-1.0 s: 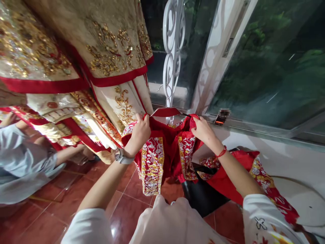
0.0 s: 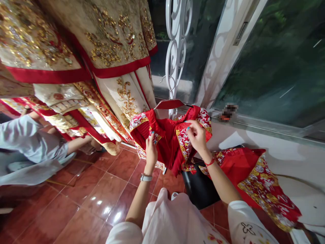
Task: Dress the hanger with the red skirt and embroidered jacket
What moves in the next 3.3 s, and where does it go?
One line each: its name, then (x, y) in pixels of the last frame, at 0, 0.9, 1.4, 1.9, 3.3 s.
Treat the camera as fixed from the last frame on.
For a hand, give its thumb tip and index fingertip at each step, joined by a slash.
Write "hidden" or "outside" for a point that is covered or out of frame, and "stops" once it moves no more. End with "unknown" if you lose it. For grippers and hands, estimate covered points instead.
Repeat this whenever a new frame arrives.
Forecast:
left hand: (152, 144)/(153, 133) (167, 166)/(167, 163) (164, 169)/(164, 165) unknown
right hand: (186, 131)/(182, 125) (170, 162)/(167, 160) (165, 165)/(167, 166) (164, 166)/(168, 171) (168, 144)/(169, 151)

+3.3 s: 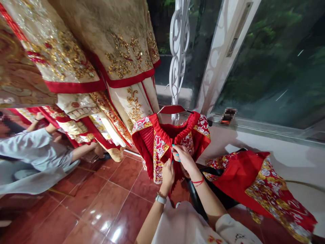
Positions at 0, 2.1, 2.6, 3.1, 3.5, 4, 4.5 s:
left hand: (171, 162)/(174, 159) (175, 163)/(178, 158) (154, 113)/(155, 113) (160, 114)/(160, 113) (149, 112)/(147, 110) (185, 160)/(184, 158) unknown
right hand: (173, 145)/(174, 152) (175, 158)/(173, 155) (168, 145)/(173, 149) (171, 143)/(175, 149) (179, 136)/(179, 143) (178, 141)/(179, 146) (172, 135)/(172, 135)

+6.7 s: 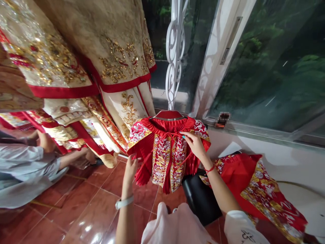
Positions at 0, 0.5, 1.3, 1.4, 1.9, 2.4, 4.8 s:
red pleated skirt with embroidered panels: (167, 152) (169, 152) (166, 152) (166, 153) (167, 153) (167, 152) (166, 143)
red and gold embroidered jacket: (251, 186) (251, 186) (251, 186) (251, 186) (251, 186) (251, 186) (272, 208)
left hand: (141, 155)/(138, 153) (166, 139)/(165, 141) (165, 138)/(169, 133) (166, 135)/(169, 128) (170, 136)/(173, 135) (158, 135)/(158, 135) (192, 192)/(188, 182)
right hand: (185, 136)/(178, 133) (184, 142)/(179, 141) (181, 129)/(179, 131) (176, 128)/(174, 131) (170, 136)/(166, 138) (180, 130)/(177, 132) unknown

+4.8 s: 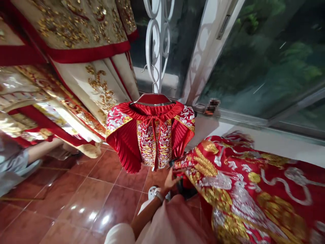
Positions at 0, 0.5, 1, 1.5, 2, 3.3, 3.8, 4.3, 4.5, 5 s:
red pleated skirt with embroidered panels: (151, 136) (151, 136) (149, 138) (151, 141) (164, 142) (155, 144) stops
red and gold embroidered jacket: (246, 186) (159, 178) (11, 219) (56, 161) (112, 135) (117, 150) (122, 147) (136, 137) (145, 133) (145, 136)
red hanger with metal hook: (153, 99) (153, 99) (153, 99) (152, 105) (150, 101) (151, 107) (151, 105) (158, 103) (155, 104) (152, 99)
left hand: (179, 177)/(176, 167) (110, 182)/(110, 182) (47, 145)/(46, 142) (85, 90)/(80, 86) (147, 132)/(138, 115) (120, 118)/(123, 115) (124, 118)/(128, 119) (136, 120)/(138, 119) (134, 119)/(138, 114) (127, 116)/(124, 110)

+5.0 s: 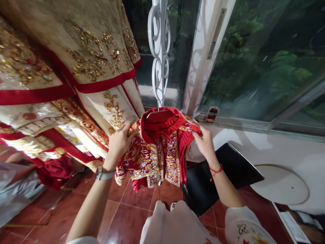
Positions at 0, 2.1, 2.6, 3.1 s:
red and gold embroidered jacket: (153, 148) (157, 143) (160, 143) (160, 150)
left hand: (137, 131)/(134, 125) (151, 175)/(147, 174) unknown
right hand: (190, 135)/(189, 121) (181, 168)/(182, 166) (174, 184)/(175, 182) unknown

